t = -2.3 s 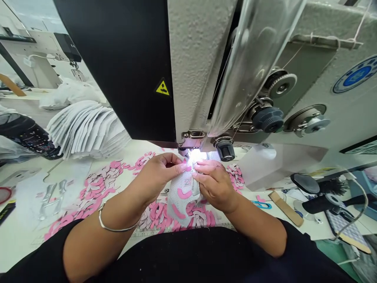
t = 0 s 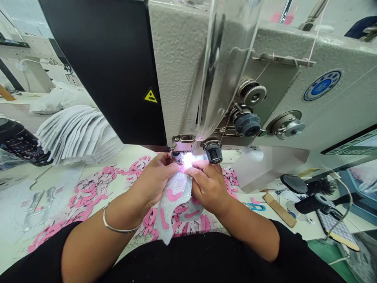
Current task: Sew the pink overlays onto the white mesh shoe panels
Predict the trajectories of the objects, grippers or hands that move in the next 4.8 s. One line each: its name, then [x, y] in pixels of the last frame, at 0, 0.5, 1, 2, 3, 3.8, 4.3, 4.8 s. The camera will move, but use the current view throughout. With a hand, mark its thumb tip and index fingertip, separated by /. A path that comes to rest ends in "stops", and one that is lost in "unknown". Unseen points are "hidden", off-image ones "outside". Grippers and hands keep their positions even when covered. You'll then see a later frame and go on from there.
white mesh shoe panel: [177, 195] [177, 196] [180, 194] [180, 188] [171, 175] [172, 179] [171, 183] [176, 183]
left hand: [185, 166]/[180, 161] [184, 163]/[179, 160] [184, 165]/[179, 160] [176, 186]/[182, 180] [152, 168]/[153, 171] [167, 156]/[169, 163] [169, 167]/[170, 164] [167, 176]/[165, 170]
right hand: [195, 175]/[186, 171] [195, 175]/[186, 171] [196, 174]/[186, 169] [194, 174]/[185, 166] [193, 171]/[185, 165] [189, 182]/[180, 171] [190, 182]/[181, 172] [204, 176]/[196, 168]

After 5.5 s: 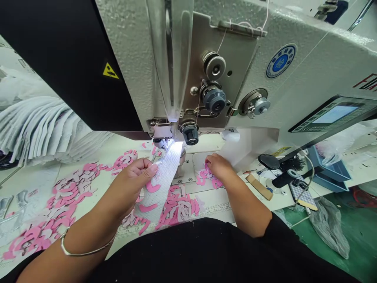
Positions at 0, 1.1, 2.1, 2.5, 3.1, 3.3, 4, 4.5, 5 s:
white mesh shoe panel: [162, 177] [163, 185] [158, 175] [157, 169] [158, 169] [158, 169] [159, 170] [173, 153] [169, 158]
pink curved overlay: hidden [168, 164] [165, 157] [167, 154] [168, 155] [167, 155] [168, 154] hidden hidden
left hand: [159, 167]/[153, 174] [166, 167]/[166, 165] [167, 155]/[162, 158] [168, 153]/[166, 155] [166, 155]/[165, 157] [166, 155]/[165, 157] [164, 156]/[161, 154] [169, 166]/[171, 156] [167, 166]/[170, 157]
right hand: [209, 163]/[206, 165] [175, 159]/[175, 159] [181, 162]/[169, 156] [181, 164]/[168, 156] [181, 163]/[169, 157] [181, 163]/[168, 157] [181, 162]/[170, 156] [190, 153]/[185, 146] [183, 161]/[172, 153]

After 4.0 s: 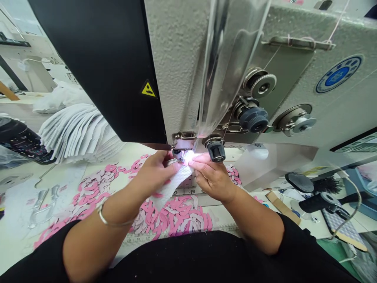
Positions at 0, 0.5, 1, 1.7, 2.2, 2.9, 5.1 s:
white mesh shoe panel: [176, 179] [191, 163] [187, 167] [189, 166] [188, 167] [187, 171] [183, 155]
left hand: [181, 165]/[178, 162] [186, 177]/[189, 166] [184, 175]/[188, 166] [180, 173]/[185, 167] [178, 174]/[185, 165] [177, 169]/[181, 166] unknown
right hand: [198, 173]/[187, 166] [209, 164]/[204, 157] [200, 171]/[190, 163] [197, 174]/[189, 166] [195, 176]/[187, 165] [192, 178]/[185, 166] [205, 156]/[203, 154]

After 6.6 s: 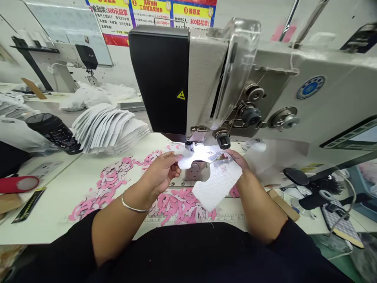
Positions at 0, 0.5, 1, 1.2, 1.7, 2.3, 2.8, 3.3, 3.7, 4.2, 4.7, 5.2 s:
white mesh shoe panel: [215, 171] [213, 165] [217, 161] [215, 161] [213, 161] [208, 157] [203, 156] [203, 157] [202, 156] [201, 156] [200, 157] [198, 158]
pink curved overlay: hidden hidden hidden [153, 183] [186, 183] [183, 159] [189, 162] [191, 163] [191, 163] [191, 162] [192, 160] [194, 159]
left hand: [184, 156]/[181, 160] [154, 183]/[155, 182] [155, 188]/[160, 189] [156, 186]/[157, 186] [183, 192]/[187, 189] [185, 153]/[181, 156] [190, 157]/[185, 162] [192, 159]/[187, 163] [192, 159]/[186, 163] [193, 159]/[185, 157] [196, 156]/[187, 156] [196, 155]/[190, 154]
right hand: [226, 150]/[222, 150] [237, 164]/[235, 167] [234, 171]/[235, 172] [236, 175]/[236, 180] [187, 190]/[191, 194] [196, 166]/[192, 160] [201, 165]/[197, 161] [200, 168]/[195, 164] [199, 171]/[192, 169] [200, 171]/[192, 167] [202, 168]/[194, 166] [202, 166]/[195, 165]

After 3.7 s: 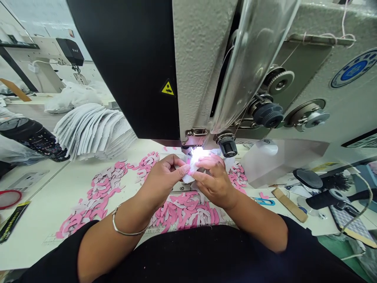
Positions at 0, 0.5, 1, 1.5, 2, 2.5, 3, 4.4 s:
white mesh shoe panel: [201, 161] [200, 161] [199, 163] [197, 164] [197, 166] [196, 167] [198, 167] [220, 172]
pink curved overlay: [190, 169] [190, 168] [191, 166] [193, 165] [193, 163] [193, 162] [190, 158] hidden
left hand: [190, 165]/[184, 169] [192, 165]/[182, 162] [194, 161]/[185, 161] [195, 160]/[187, 159] [194, 160]/[189, 157] [196, 161]/[189, 155] [191, 159]/[187, 156] [191, 151]/[190, 150]
right hand: [199, 177]/[191, 176] [200, 177]/[190, 175] [202, 174]/[193, 172] [202, 172]/[194, 171] [203, 170]/[195, 170] [202, 169]/[194, 168] [201, 166]/[193, 163] [200, 172]/[193, 162]

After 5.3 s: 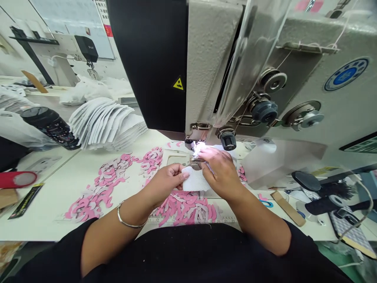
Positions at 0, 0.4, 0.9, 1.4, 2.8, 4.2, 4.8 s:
white mesh shoe panel: [205, 169] [207, 157] [213, 155] [213, 155] [208, 161] stops
left hand: [191, 173]/[187, 178] [192, 150]/[185, 153] [182, 166]/[179, 170] [183, 192]/[182, 193] [189, 154]/[182, 160] [189, 157]/[186, 157] [193, 155]/[188, 150]
right hand: [205, 163]/[198, 156] [212, 173]/[203, 168] [197, 192]/[195, 188] [194, 190]/[196, 190] [199, 172]/[198, 164] [202, 172]/[193, 162] [205, 172]/[195, 163]

